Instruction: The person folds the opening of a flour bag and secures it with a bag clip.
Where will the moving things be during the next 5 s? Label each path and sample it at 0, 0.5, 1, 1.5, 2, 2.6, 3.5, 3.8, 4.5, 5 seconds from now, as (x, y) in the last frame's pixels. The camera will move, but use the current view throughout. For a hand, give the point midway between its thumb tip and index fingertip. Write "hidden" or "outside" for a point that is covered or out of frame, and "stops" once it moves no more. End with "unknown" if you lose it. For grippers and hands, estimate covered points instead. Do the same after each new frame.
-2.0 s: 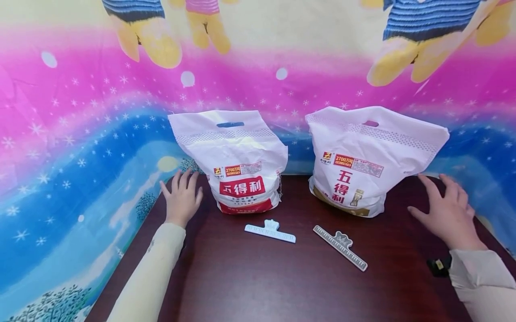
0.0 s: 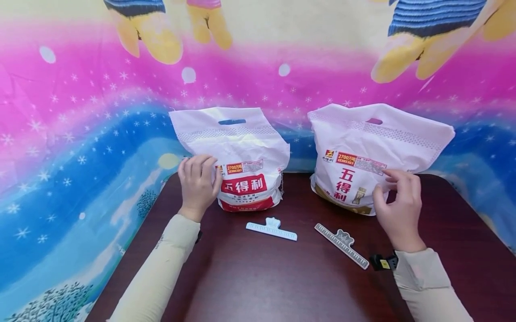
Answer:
left hand: (218, 163) (227, 154) (237, 139) (243, 127) (246, 116) (253, 112) (254, 111) (253, 111) (249, 117) (249, 116)
right hand: (388, 177) (364, 176) (347, 173) (334, 170) (320, 169) (310, 162) (292, 160) (287, 160) (283, 159) (282, 158)

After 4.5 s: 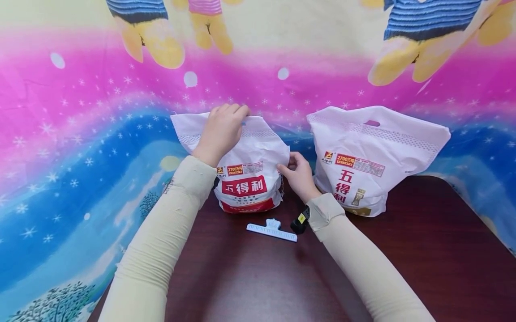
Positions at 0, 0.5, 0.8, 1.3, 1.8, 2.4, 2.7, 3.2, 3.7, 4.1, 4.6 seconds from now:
left hand: (249, 119) (249, 119) (248, 118) (246, 120) (245, 122) (244, 122) (244, 122) (243, 124) (240, 126) (237, 124) (242, 122)
right hand: (282, 161) (282, 160) (281, 162) (283, 163) (288, 156) (277, 149) (272, 151) (266, 153) stops

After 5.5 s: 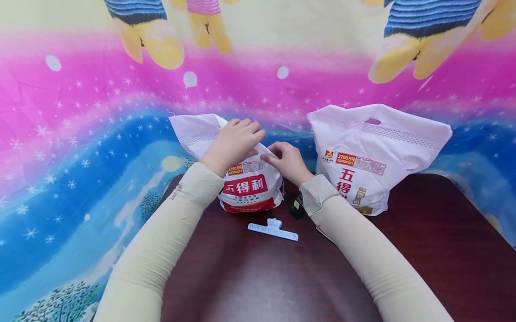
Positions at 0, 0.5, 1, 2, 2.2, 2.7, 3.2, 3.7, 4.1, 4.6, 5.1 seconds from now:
left hand: (263, 146) (263, 149) (262, 146) (253, 144) (251, 142) (246, 139) (241, 136) (239, 133) (238, 131) (236, 128) (234, 128)
right hand: (265, 156) (265, 157) (268, 157) (276, 163) (276, 163) (277, 164) (279, 165) stops

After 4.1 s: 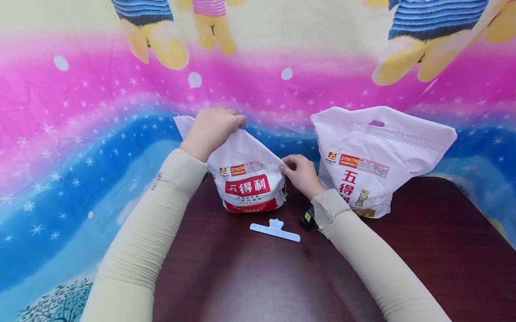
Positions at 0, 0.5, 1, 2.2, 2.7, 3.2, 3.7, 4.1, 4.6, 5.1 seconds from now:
right hand: (282, 165) (282, 166) (283, 167) (278, 205) (278, 219) (276, 225) (276, 225) (275, 225) (272, 226) (270, 224)

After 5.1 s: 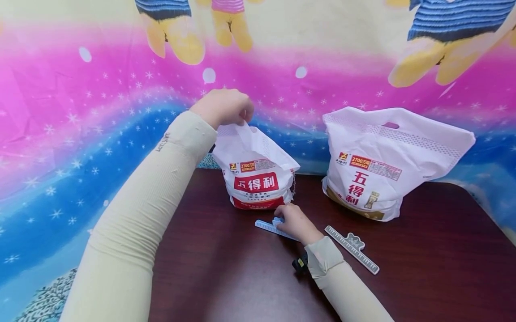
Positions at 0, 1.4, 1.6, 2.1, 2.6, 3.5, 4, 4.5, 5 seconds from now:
light blue bag clip: (277, 228) (277, 228) (276, 227) (279, 224) (278, 216) (280, 206) (280, 200) (286, 190) (290, 185)
right hand: (277, 222) (276, 227) (276, 225) (278, 221) (280, 214) (283, 205) (286, 199) (292, 192) (296, 187)

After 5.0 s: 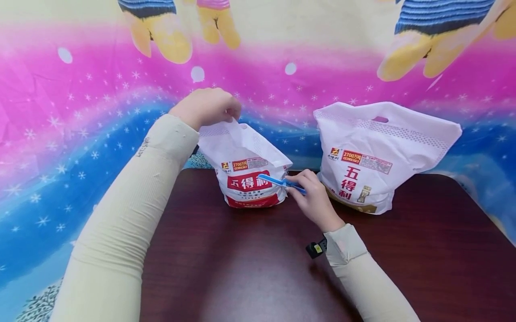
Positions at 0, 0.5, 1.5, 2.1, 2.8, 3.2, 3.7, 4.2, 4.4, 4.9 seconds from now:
light blue bag clip: (282, 182) (286, 176) (287, 163) (289, 158) (289, 154) (287, 153) (285, 152) (280, 150) (278, 150) (276, 151)
right hand: (289, 185) (293, 179) (297, 164) (299, 157) (298, 151) (294, 150) (292, 147) (288, 145) stops

